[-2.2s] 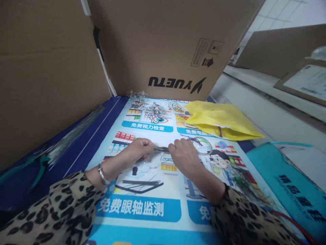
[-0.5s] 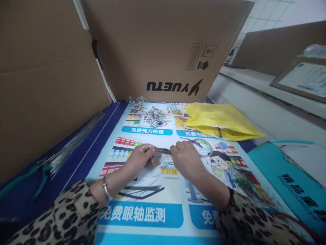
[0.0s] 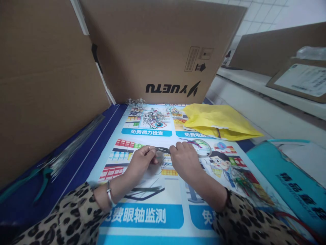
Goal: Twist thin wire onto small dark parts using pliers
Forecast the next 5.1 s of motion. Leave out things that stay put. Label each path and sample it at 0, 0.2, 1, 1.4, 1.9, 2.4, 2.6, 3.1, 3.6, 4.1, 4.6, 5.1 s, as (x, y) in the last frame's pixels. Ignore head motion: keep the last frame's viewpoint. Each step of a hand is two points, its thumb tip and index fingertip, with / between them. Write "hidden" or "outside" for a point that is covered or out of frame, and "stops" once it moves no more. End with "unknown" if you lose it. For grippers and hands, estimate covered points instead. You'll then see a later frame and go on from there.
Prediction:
left hand: (157, 150)/(157, 154) (156, 149)/(157, 154) (154, 151)/(154, 156) (156, 151)/(156, 156) (156, 152)/(156, 157) (157, 154)/(155, 160) (158, 156)/(155, 162) (158, 156)/(156, 162) (159, 153)/(156, 159) (158, 153)/(154, 159) (158, 157)/(156, 161) (156, 156)/(153, 161)
right hand: (174, 152)/(173, 152) (175, 153)/(173, 152) (175, 153)/(173, 153) (177, 154)/(175, 154) (173, 154)/(175, 155) (174, 152)/(174, 154) (174, 152)/(174, 154) (173, 153)/(173, 154) (171, 156)/(172, 156) (167, 158)/(171, 158) (172, 156)/(173, 155) (171, 157)/(172, 156)

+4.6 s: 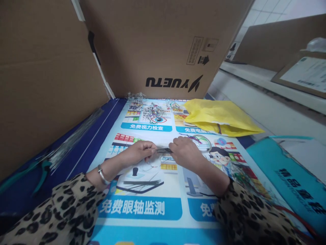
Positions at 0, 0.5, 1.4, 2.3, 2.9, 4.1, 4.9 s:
dark needle-nose pliers: (167, 150) (166, 149) (166, 149) (172, 146) (167, 151) (168, 138) (153, 142)
small part with twisted thin wire: (157, 149) (156, 148) (156, 147) (158, 146) (156, 148) (155, 144) (148, 148)
left hand: (157, 151)/(155, 155) (156, 151)/(153, 155) (155, 148)/(156, 149) (153, 141)/(157, 147) (155, 142)/(156, 149) (150, 138)/(153, 144) (144, 150)/(143, 150)
right hand: (172, 151)/(172, 150) (170, 152)/(172, 151) (171, 151)/(173, 150) (166, 148)/(163, 146) (163, 153)/(158, 152) (160, 143)/(161, 146) (154, 146)/(157, 147)

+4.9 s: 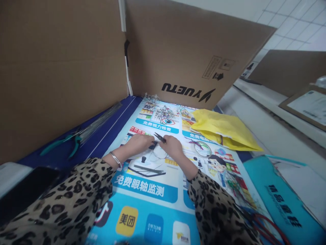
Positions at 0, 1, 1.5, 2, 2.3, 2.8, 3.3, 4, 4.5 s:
dark needle-nose pliers: (161, 139) (164, 139) (165, 141) (164, 152) (163, 151) (162, 151) (166, 148) (169, 142) (184, 132)
right hand: (161, 142)/(164, 144) (162, 141)/(165, 141) (161, 143)/(164, 142) (159, 158)/(164, 154) (159, 158)/(164, 154) (158, 157)/(163, 153) (161, 153)/(163, 150) (165, 143)/(164, 138) (178, 133)/(177, 130)

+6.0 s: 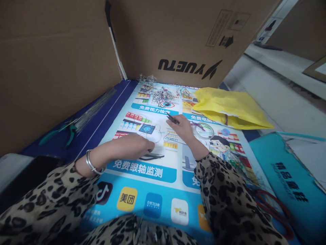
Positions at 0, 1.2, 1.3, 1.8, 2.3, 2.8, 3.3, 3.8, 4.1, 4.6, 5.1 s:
dark needle-nose pliers: (173, 120) (172, 120) (172, 120) (172, 120) (173, 119) (167, 126) (167, 124) (165, 123) (164, 121) (166, 120) (169, 117)
short thin silver wire: hidden hidden hidden (152, 151) (155, 133) (159, 124) (160, 126) (159, 124) (158, 124) stops
left hand: (148, 151)/(146, 154) (147, 154)/(146, 155) (147, 154)/(145, 155) (147, 155)/(145, 156) (149, 135)/(151, 137) (155, 125)/(156, 128) (157, 128)/(156, 129) (155, 127)/(156, 127) (152, 125)/(155, 125) (150, 123)/(152, 125) (154, 120)/(156, 123)
right hand: (168, 121)/(169, 120) (168, 121)/(169, 122) (168, 122)/(169, 122) (168, 122)/(169, 122) (165, 123)/(164, 125) (163, 132)/(162, 133) (167, 130)/(163, 131) (165, 127)/(163, 128) (163, 125)/(162, 127) (163, 127)/(161, 126) (160, 126)/(162, 124)

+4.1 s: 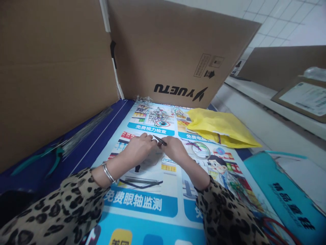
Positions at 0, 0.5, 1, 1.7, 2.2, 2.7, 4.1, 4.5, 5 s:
dark needle-nose pliers: (161, 142) (163, 140) (167, 138) (170, 138) (171, 139) (171, 138) (161, 147) stops
short thin silver wire: (156, 144) (154, 143) (154, 143) (154, 143) (155, 143) (155, 143) (148, 142) stops
left hand: (150, 146)/(152, 146) (147, 144)/(149, 146) (151, 141)/(154, 143) (155, 139)/(155, 140) (155, 140)/(155, 141) (156, 141)/(156, 142) (153, 135)/(150, 139) stops
right hand: (161, 145)/(160, 147) (160, 148)/(158, 147) (158, 147)/(159, 145) (156, 145)/(159, 144) (158, 144)/(160, 143) (159, 144)/(161, 143) (166, 144)/(167, 145) (166, 145)/(168, 147) (166, 146)/(167, 149)

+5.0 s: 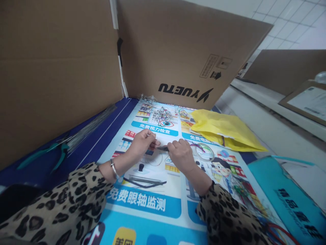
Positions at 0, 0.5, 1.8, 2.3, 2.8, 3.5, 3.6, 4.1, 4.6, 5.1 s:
small part with twisted thin wire: (156, 146) (156, 144) (159, 144) (161, 143) (157, 139) (157, 144) stops
left hand: (158, 134)/(155, 138) (157, 135)/(155, 138) (158, 138)/(157, 141) (158, 137)/(158, 139) (157, 136)/(155, 139) (158, 138)/(155, 143) (159, 138)/(155, 144) (159, 140)/(156, 146) stops

